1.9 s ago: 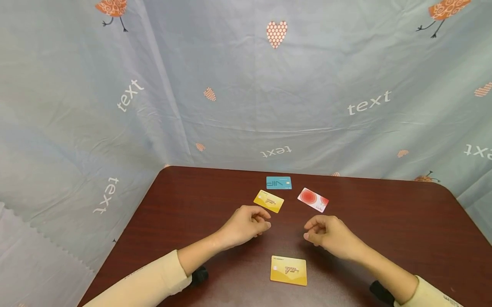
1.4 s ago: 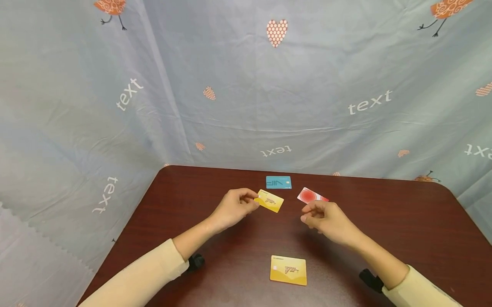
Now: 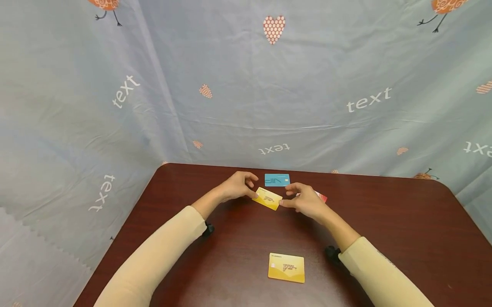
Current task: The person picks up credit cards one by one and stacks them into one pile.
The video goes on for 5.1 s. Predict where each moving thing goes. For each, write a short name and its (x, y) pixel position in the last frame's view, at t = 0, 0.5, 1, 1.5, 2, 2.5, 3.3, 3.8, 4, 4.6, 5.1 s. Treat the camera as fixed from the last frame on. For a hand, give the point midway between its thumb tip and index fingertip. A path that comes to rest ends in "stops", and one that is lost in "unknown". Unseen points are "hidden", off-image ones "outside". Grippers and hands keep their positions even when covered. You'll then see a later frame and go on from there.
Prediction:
right hand: (272, 194) (269, 197) (269, 200) (268, 203) (267, 205) (267, 203) (264, 205) (264, 205) (264, 204) (263, 204) (266, 199)

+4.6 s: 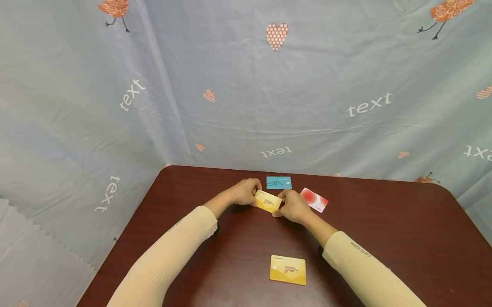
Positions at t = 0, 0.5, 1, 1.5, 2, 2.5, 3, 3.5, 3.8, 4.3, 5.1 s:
yellow card: (268, 201) (269, 201) (271, 202) (275, 205) (279, 211) (283, 222) (285, 234) (289, 247) (290, 253) (289, 265) (288, 268)
left hand: (249, 198) (249, 195) (252, 196) (256, 199) (259, 207) (262, 218) (265, 228) (268, 240) (269, 244) (268, 255) (266, 260)
right hand: (265, 206) (268, 201) (273, 198) (275, 200) (280, 206) (284, 216) (287, 228) (291, 241) (291, 246) (290, 258) (290, 263)

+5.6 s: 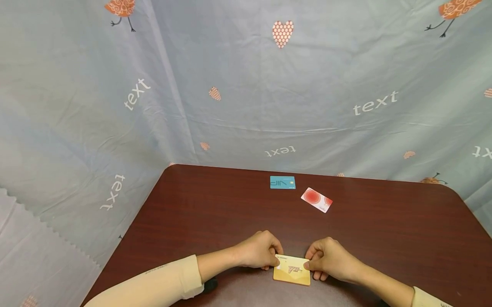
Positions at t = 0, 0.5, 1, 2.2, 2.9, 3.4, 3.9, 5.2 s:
left hand: (269, 261) (269, 260) (269, 260) (275, 209) (284, 191) (288, 186) (292, 188) (296, 194)
right hand: (293, 264) (293, 263) (293, 264) (310, 227) (318, 207) stops

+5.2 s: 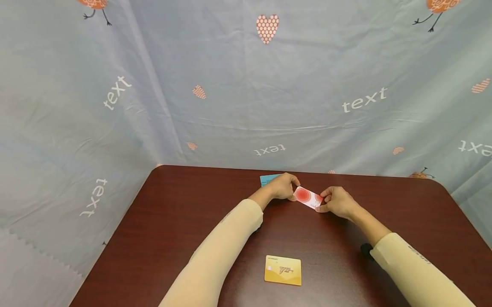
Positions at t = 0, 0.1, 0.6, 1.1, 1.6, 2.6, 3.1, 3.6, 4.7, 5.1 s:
red and white card: (308, 198) (308, 198) (308, 197) (309, 197) (308, 197) (302, 195) (300, 201) (294, 209) (285, 235) (284, 245)
left hand: (287, 192) (287, 192) (286, 192) (287, 191) (287, 190) (280, 187) (275, 195) (269, 202) (261, 230) (260, 239)
right hand: (308, 203) (308, 203) (308, 203) (307, 201) (307, 199) (304, 193) (301, 199) (296, 207) (287, 229) (286, 238)

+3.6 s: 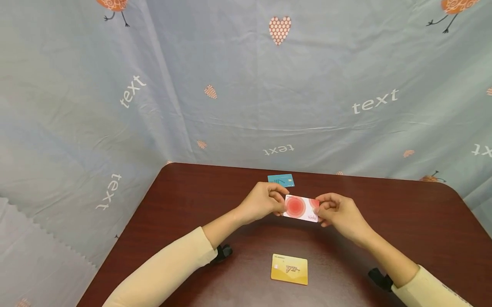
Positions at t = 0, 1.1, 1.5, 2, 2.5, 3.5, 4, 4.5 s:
red and white card: (301, 209) (293, 234) (292, 243) (289, 255) (290, 267) stops
left hand: (277, 201) (269, 228) (268, 237) (266, 247) (266, 258) stops
right hand: (304, 206) (295, 229) (293, 237) (289, 249) (290, 259) stops

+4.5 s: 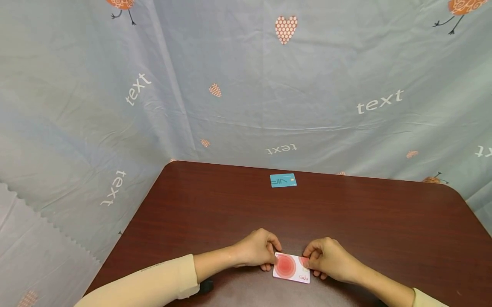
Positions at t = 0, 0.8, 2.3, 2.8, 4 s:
left hand: (268, 257) (260, 217) (257, 181) (259, 177) (263, 178)
right hand: (292, 261) (296, 218) (289, 179) (286, 177) (280, 176)

